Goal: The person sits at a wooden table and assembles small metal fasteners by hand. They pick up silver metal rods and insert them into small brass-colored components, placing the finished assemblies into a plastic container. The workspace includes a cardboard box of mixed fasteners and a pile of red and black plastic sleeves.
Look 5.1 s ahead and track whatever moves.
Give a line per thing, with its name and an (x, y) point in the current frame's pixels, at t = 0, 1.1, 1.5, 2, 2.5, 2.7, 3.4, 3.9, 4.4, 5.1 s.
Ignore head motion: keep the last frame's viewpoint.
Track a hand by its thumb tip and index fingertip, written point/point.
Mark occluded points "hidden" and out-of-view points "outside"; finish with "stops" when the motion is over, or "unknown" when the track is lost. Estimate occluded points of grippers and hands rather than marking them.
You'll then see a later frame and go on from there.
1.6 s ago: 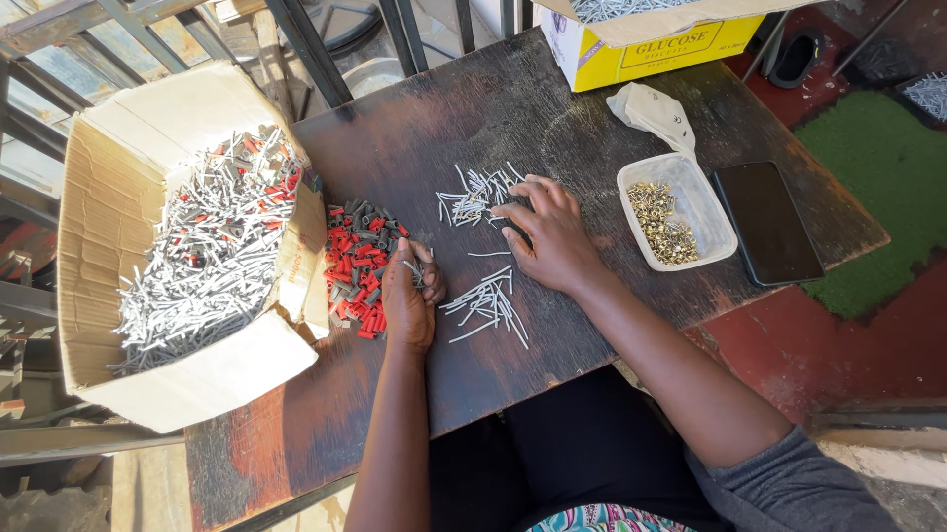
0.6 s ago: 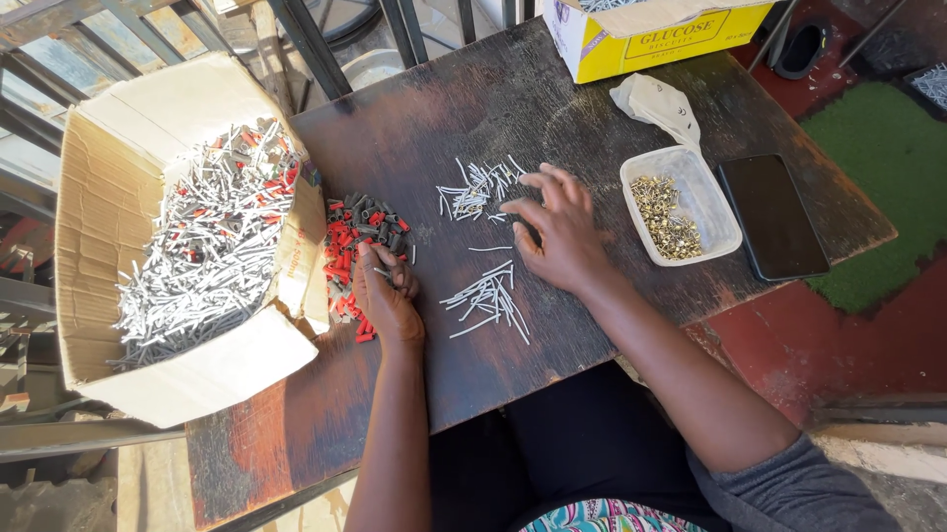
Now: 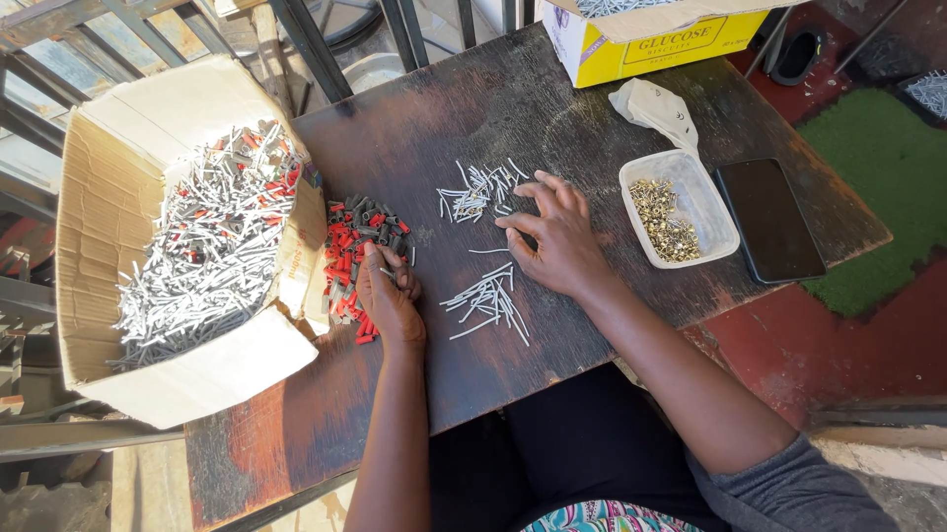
right hand: (514, 232)/(504, 229) (499, 241)/(481, 221) (495, 243)/(483, 220) (497, 243)/(482, 223) (498, 251)/(496, 244) (499, 252)/(487, 238) (488, 267)/(487, 257) (489, 245)/(488, 245) (473, 244)/(472, 243) (541, 217)/(536, 198)

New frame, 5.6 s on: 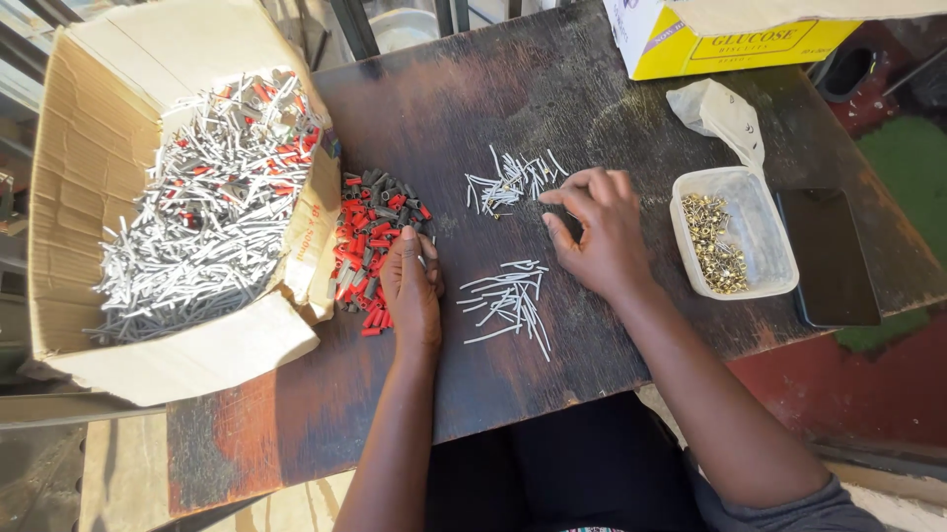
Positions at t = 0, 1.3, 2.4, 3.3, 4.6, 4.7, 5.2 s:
right hand: (551, 218)/(546, 205) (551, 245)/(554, 230) (506, 252)/(515, 225) (487, 258)/(495, 222) (557, 275)/(572, 235) (550, 283)/(562, 243) (478, 328)/(486, 267)

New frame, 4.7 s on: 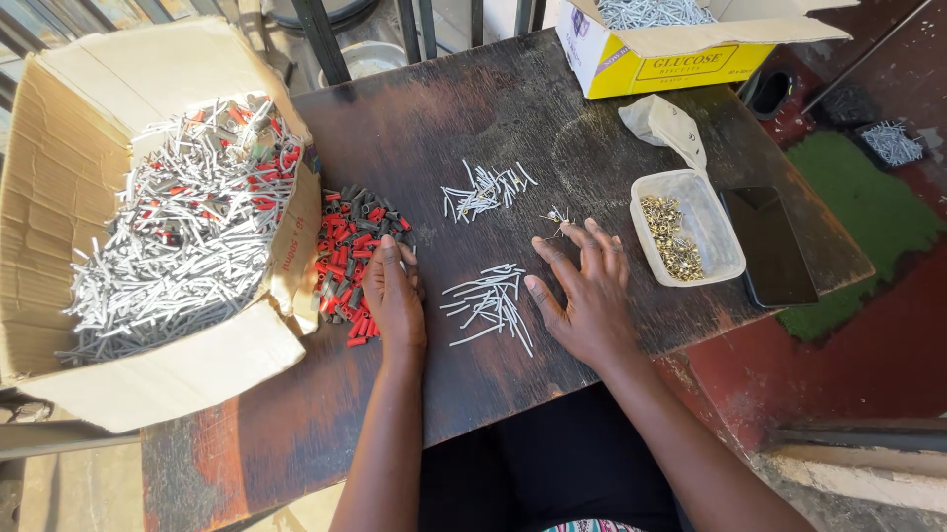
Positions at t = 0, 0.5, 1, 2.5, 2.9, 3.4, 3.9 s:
bunch of grey rods: (404, 265) (400, 267) (393, 272) (356, 396) (424, 362) (423, 335) (429, 328)
small pile of grey rods: (490, 301) (490, 301) (490, 301) (490, 311) (484, 298) (478, 286) (468, 280)
left hand: (385, 240)/(414, 260) (378, 242)/(409, 262) (374, 245)/(407, 258) (339, 363)/(360, 358) (387, 338)/(415, 306) (384, 316)/(418, 284) (398, 308)/(423, 282)
right hand: (528, 282)/(536, 244) (463, 328)/(467, 270) (431, 285)/(414, 269) (475, 343)/(463, 295) (486, 320)/(479, 299) (485, 308)/(475, 292) (455, 306)/(446, 291)

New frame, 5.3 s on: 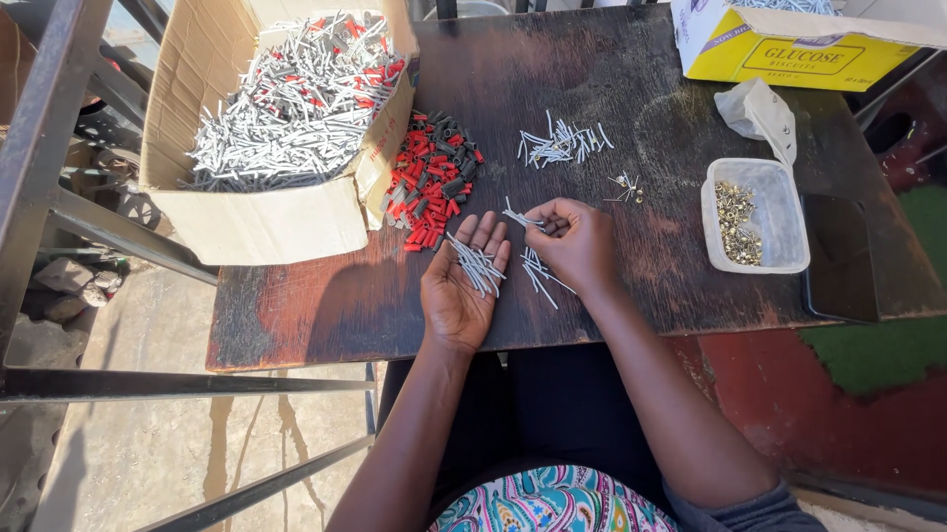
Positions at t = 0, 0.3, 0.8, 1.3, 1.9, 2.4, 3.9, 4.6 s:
small pile of grey rods: (525, 220) (500, 240) hidden hidden hidden hidden hidden hidden
left hand: (451, 239)/(476, 219) (460, 227)/(483, 208) (456, 228)/(466, 224) (452, 233)/(459, 230) (445, 237)/(460, 230) (450, 228)/(476, 207) (445, 235)/(467, 215) (444, 236)/(467, 218)
right hand: (529, 227)/(530, 219) (499, 237)/(497, 225) (748, 218)/(750, 205) (588, 315)/(590, 273) (556, 270)/(566, 243) (539, 259)/(539, 247) (505, 219)/(507, 217) (524, 249)/(531, 215)

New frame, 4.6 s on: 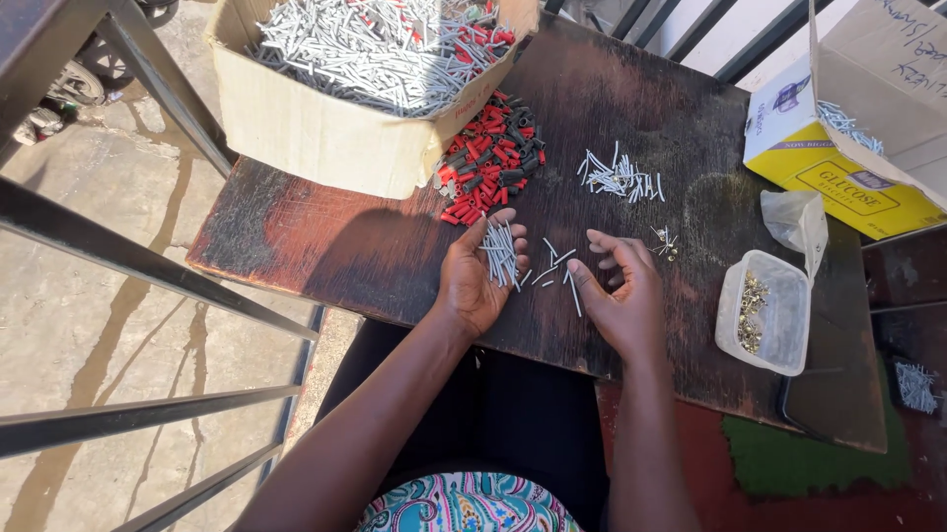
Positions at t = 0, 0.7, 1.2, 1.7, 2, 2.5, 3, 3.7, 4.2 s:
right hand: (571, 265)/(589, 236) (565, 266)/(569, 267) (553, 228)/(550, 213) (575, 265)/(573, 257) (567, 253)/(560, 238) (525, 269)/(522, 260) (527, 288)/(531, 249) (541, 257)/(539, 253) (541, 350)/(548, 310)

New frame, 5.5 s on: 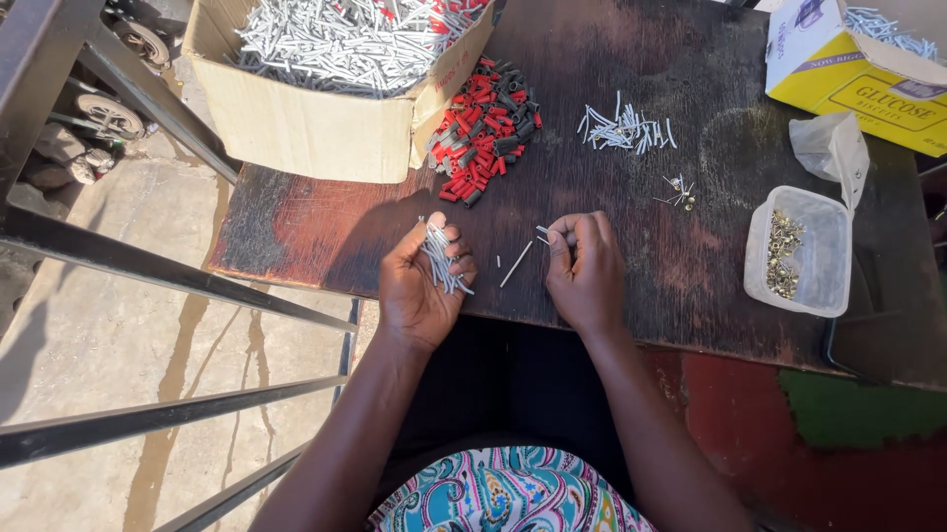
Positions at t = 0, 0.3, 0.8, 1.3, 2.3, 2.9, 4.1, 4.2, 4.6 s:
bunch of grey rods: (441, 259) (450, 315) (455, 308) (436, 305) (438, 302) (452, 299) stops
single grey rod: (516, 263) (516, 263) (516, 277) (567, 216) (509, 225) (470, 256) hidden hidden hidden
left hand: (427, 225)/(445, 215) (434, 283)/(458, 275) (442, 274)/(461, 267) (431, 270)/(443, 263) (431, 267)/(445, 261) (439, 262)/(460, 255) stops
right hand: (559, 227)/(556, 234) (551, 241)/(548, 247) (528, 264)/(525, 254) (577, 235)/(569, 223) (501, 256)/(506, 255) (465, 292)/(463, 291) (493, 340)/(494, 335) stops

